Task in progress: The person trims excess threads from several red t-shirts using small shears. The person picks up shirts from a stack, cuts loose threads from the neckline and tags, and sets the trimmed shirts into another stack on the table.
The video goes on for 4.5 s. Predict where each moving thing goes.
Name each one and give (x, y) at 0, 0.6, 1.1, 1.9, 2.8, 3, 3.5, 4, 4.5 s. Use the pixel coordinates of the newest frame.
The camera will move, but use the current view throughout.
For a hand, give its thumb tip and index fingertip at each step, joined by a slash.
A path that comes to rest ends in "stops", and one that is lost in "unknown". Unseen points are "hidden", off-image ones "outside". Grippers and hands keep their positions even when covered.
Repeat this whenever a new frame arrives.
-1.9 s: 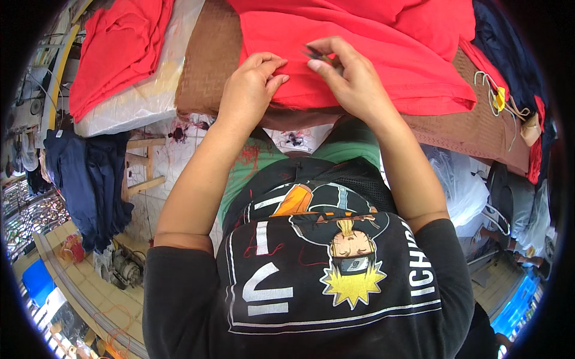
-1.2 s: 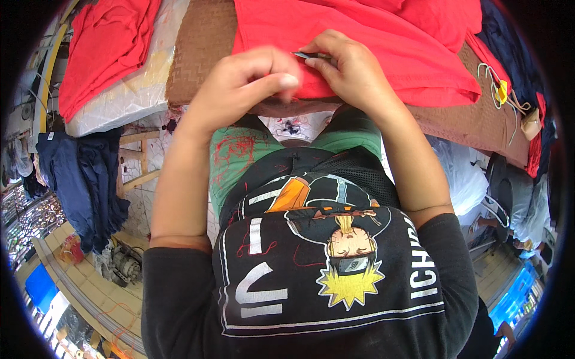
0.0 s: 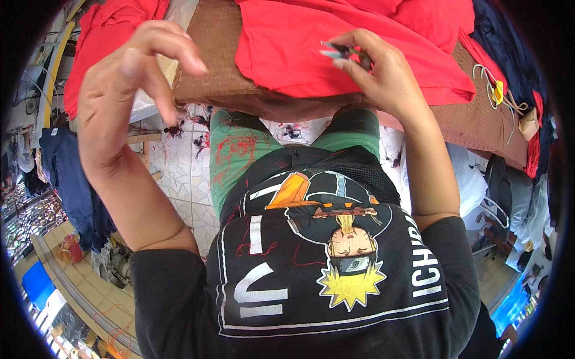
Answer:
small thread snips: (347, 53) (400, 15) (417, 79) (370, 64) (355, 83) (365, 79) (355, 83) (355, 83) (348, 83)
red t-shirt: (350, 47) (374, 39) (365, 48) (366, 53) stops
left hand: (157, 71)/(181, 90) (297, 33)/outside (272, 98)/(274, 96) (326, 97)/(322, 75) (330, 69)/(324, 72) (302, 108)/(281, 102) (327, 91)/(325, 76) (324, 71)/(317, 69) (323, 69)/(317, 68)
right hand: (338, 64)/(338, 44) (395, 13)/(389, 1) (412, 79)/(408, 64) (358, 68)/(362, 56) (352, 88)/(351, 77) (361, 83)/(362, 75) (352, 86)/(351, 80) (351, 87)/(349, 79) (346, 87)/(345, 79)

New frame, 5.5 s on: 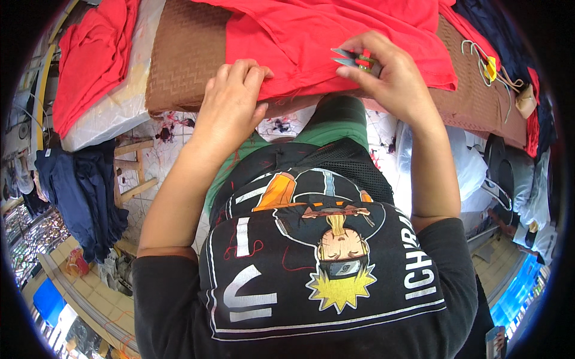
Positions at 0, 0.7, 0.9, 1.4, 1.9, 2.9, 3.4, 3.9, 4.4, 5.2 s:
small thread snips: (358, 61) (346, 37) (344, 33) (344, 34) (344, 32) (343, 32) (345, 33) (347, 36) (299, 56) (293, 60)
red t-shirt: (334, 40) (329, 40) (331, 40) (329, 43) (328, 43) (327, 43) (326, 33) (330, 36) (330, 32) (327, 32)
left hand: (261, 94)/(262, 74) (238, 54)/(243, 40) (296, 54)/(309, 45) (221, 135)/(211, 129) (224, 115)/(217, 109) (212, 131)/(201, 127) (277, 44)/(273, 38) (247, 94)/(237, 93) (267, 57)/(265, 48) (265, 50)/(262, 46)
right hand: (345, 68)/(347, 49) (329, 38)/(335, 34) (326, 37)/(334, 32) (325, 36)/(332, 30) (327, 35)/(336, 32) (326, 34)/(335, 31) (327, 34)/(337, 33) (329, 37)/(338, 34) (297, 60)/(295, 51) (296, 64)/(294, 57)

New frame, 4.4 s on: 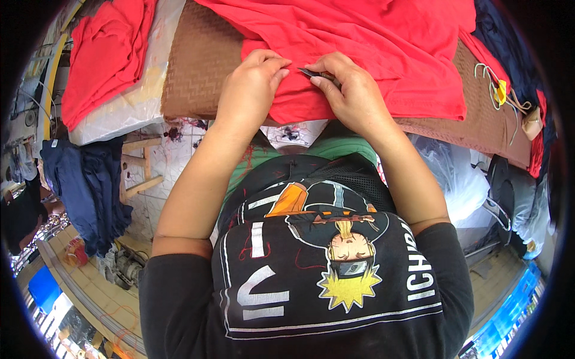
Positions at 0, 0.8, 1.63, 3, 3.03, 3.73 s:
small thread snips: (318, 74) (313, 78) (310, 72) (426, 29) (428, 30) (311, 57)
red t-shirt: (350, 52) (347, 52) (347, 51) (336, 45) (336, 43) (337, 52)
left hand: (286, 72)/(284, 63) (284, 66)/(282, 61) (281, 58)/(276, 59) (217, 49)/(216, 40) (217, 45)/(214, 35) (276, 55)/(271, 50)
right hand: (316, 79)/(315, 69) (315, 83)/(313, 75) (310, 77)/(307, 68) (419, 31)/(425, 27) (416, 26)/(425, 21) (308, 60)/(307, 51)

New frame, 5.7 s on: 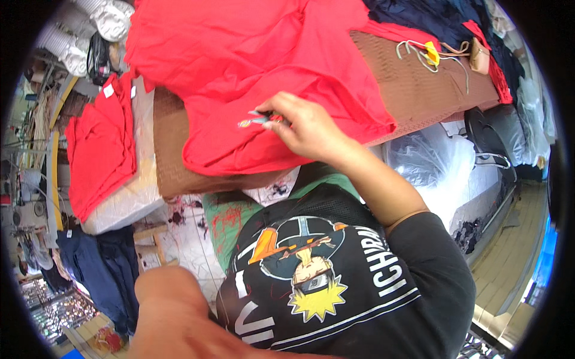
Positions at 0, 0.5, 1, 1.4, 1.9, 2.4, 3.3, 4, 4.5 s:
small thread snips: (267, 118) (271, 123) (281, 120) (376, 13) (363, 4) outside (333, 77) (344, 83) (364, 90)
red t-shirt: (270, 81) (270, 81) (270, 81) (264, 55) (206, 42) (213, 32) (222, 103) (226, 111) (229, 106)
right hand: (268, 125)/(263, 109) (272, 132)/(267, 117) (286, 125)/(280, 109) (358, 13)/(363, 13) (343, 1)/outside outside (318, 83)/(315, 73) (333, 85)/(334, 76) (346, 90)/(347, 84)

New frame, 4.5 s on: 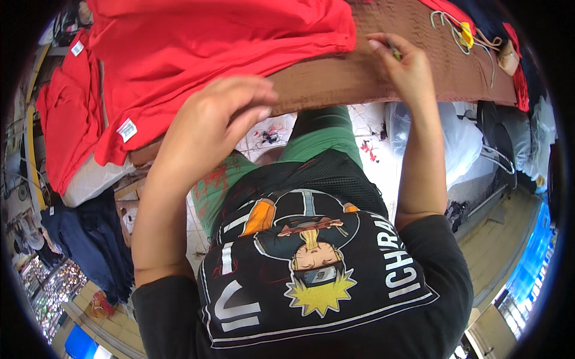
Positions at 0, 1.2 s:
small thread snips: (394, 49) (384, 76)
red t-shirt: (211, 49) (235, 51)
left hand: (257, 112)/(266, 92) (353, 82)/(355, 75)
right hand: (371, 44)/(372, 37) (369, 76)/(365, 74)

